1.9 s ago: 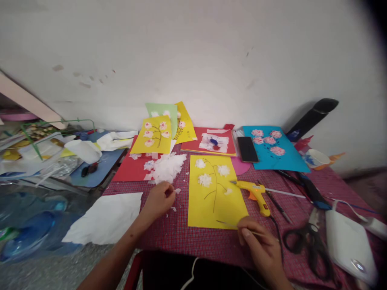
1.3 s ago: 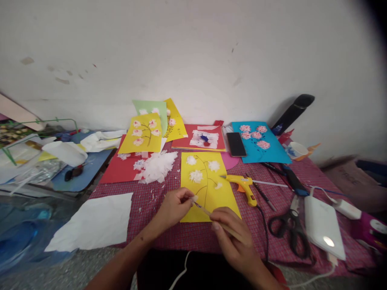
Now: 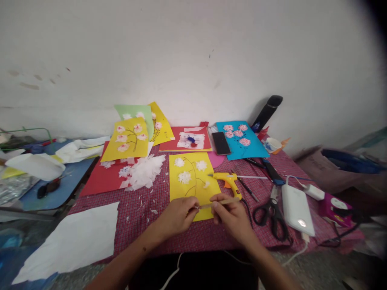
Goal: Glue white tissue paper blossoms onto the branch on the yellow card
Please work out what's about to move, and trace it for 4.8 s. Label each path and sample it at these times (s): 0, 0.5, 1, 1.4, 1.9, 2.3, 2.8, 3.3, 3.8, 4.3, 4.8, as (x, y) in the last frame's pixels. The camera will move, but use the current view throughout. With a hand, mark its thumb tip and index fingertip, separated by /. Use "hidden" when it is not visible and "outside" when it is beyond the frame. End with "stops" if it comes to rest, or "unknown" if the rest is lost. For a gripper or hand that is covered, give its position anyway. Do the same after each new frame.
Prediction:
thin wooden-handled craft tool: (218, 203) (204, 167) (203, 167) (203, 168) (207, 169) stops
left hand: (197, 210)/(198, 211) (200, 182)/(201, 178) (201, 182)/(202, 177) (201, 182)/(202, 178) (201, 181)/(203, 178) (199, 182)/(202, 179) (200, 184)/(203, 178) (200, 183)/(203, 179) (198, 183)/(203, 178) (197, 185)/(203, 183) (198, 187)/(204, 183)
right hand: (214, 203)/(211, 203) (200, 170)/(203, 176) (201, 171)/(204, 176) (202, 173)/(204, 178) (204, 172)/(207, 178) (204, 173)/(206, 179) (205, 174)/(207, 180) stops

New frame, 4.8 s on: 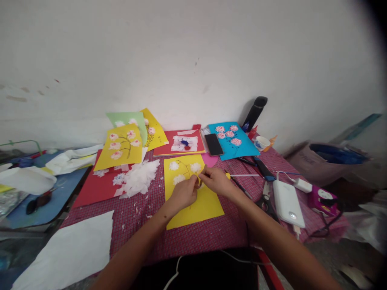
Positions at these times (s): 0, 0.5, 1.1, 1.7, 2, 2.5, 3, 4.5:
thin wooden-handled craft tool: (203, 172) (217, 186) (214, 216) (213, 217) (188, 192) (175, 187) (187, 209) (212, 177)
small white tissue piece: hidden hidden hidden (144, 175) (151, 187) (163, 195) (170, 205) hidden
left hand: (193, 189)/(198, 185) (181, 192)/(185, 192) (151, 177)/(151, 179) (145, 172)/(142, 180) (147, 181)/(146, 187) (149, 193)/(148, 184) (172, 202)/(174, 209) (209, 187)/(207, 187)
right hand: (201, 175)/(201, 181) (217, 184)/(215, 186) (215, 215)/(212, 215) (213, 216)/(210, 216) (183, 192)/(178, 189) (168, 191)/(169, 187) (185, 210)/(175, 205) (210, 178)/(211, 183)

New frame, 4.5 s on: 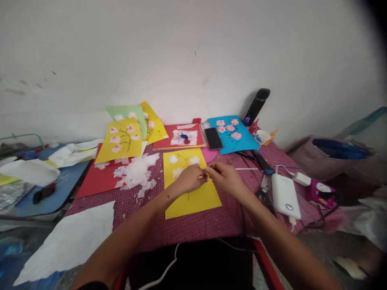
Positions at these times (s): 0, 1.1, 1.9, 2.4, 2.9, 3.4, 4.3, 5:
thin wooden-handled craft tool: (210, 169) (206, 171) (218, 178) (215, 197) (199, 197) (198, 199) (217, 202) (209, 179)
small white tissue piece: hidden hidden hidden hidden (168, 185) (177, 193) (200, 206) (201, 180)
left hand: (207, 179)/(206, 180) (202, 176)/(200, 179) (191, 196)/(194, 195) (151, 183)/(155, 184) (166, 183)/(168, 183) (176, 190)/(177, 192) (200, 211)/(203, 204) (198, 184)/(200, 184)
right hand: (208, 170)/(209, 175) (204, 171)/(204, 176) (217, 177)/(216, 178) (211, 199)/(209, 199) (195, 199)/(191, 196) (192, 199)/(188, 197) (214, 202)/(213, 206) (205, 177)/(203, 181)

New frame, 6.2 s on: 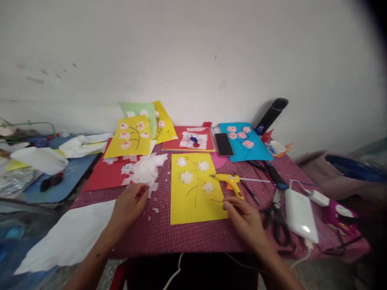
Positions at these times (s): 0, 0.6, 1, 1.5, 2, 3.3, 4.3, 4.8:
thin wooden-handled craft tool: (226, 202) (213, 215) (213, 215) (207, 215) (206, 212) (205, 168) (207, 176) (208, 176)
small white tissue piece: hidden (155, 184) (180, 200) (183, 202) (185, 205) hidden hidden hidden
left hand: (148, 191)/(148, 188) (155, 186)/(156, 190) (174, 207)/(179, 206) (178, 211)/(182, 211) (181, 211)/(182, 210) (201, 184)/(203, 179) (204, 187)/(207, 185) (203, 186)/(207, 183)
right hand: (226, 204)/(223, 202) (210, 216)/(206, 214) (210, 217)/(205, 214) (202, 215)/(197, 215) (202, 211)/(199, 212) (200, 174)/(202, 181) (204, 182)/(205, 184) (205, 180)/(206, 184)

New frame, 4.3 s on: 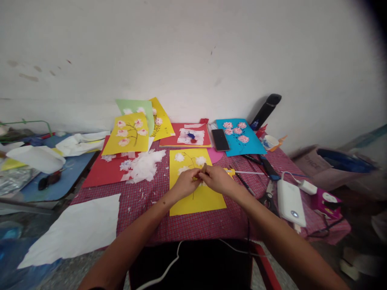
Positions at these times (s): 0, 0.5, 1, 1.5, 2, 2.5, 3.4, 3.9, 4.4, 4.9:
thin wooden-handled craft tool: (203, 169) (204, 169) (207, 172) (207, 173) (209, 173) (209, 173) (209, 173) (236, 185) (229, 200) (233, 198)
small white tissue piece: hidden hidden hidden hidden hidden hidden hidden hidden (205, 177) (196, 174)
left hand: (201, 179)/(203, 178) (200, 179)/(204, 176) (197, 186)/(199, 179) (194, 182)/(199, 177) (197, 182)/(201, 178) (197, 182)/(201, 179) (198, 187)/(203, 185) (191, 187)/(197, 187) (204, 174)/(199, 176) (193, 171)/(191, 174)
right hand: (201, 174)/(201, 177) (202, 173)/(203, 177) (203, 174)/(203, 178) (204, 175)/(203, 177) (206, 176)/(204, 177) (206, 175)/(204, 178) (206, 175)/(204, 178) (231, 183)/(228, 186) (226, 201)/(222, 199) (230, 200)/(226, 196)

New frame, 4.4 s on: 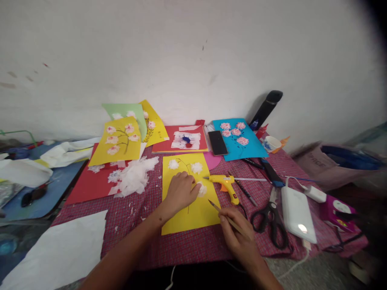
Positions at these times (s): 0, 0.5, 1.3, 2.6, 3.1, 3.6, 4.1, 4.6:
thin wooden-handled craft tool: (227, 217) (232, 215) (217, 178) (214, 185) (212, 188) (197, 210) (202, 229) (202, 229)
yellow hot glue gun: (226, 184) (226, 184) (226, 184) (226, 184) (226, 184) (226, 184) (225, 183) (248, 179)
small white tissue piece: (200, 188) (190, 185) (190, 183) (191, 186) (190, 185) (186, 183) (188, 186) (188, 189)
left hand: (199, 185)/(194, 186) (186, 183)/(185, 187) (189, 181)/(189, 180) (187, 184)/(191, 185) (187, 183)/(190, 185) (185, 181)/(187, 181) (186, 184)/(188, 183) (186, 187)/(190, 185)
right hand: (224, 218)/(219, 216) (228, 216)/(224, 211) (209, 180)/(206, 182) (209, 186)/(206, 190) (209, 191)/(203, 190) (205, 226)/(198, 226) (231, 193)/(233, 190) (241, 189)/(236, 188)

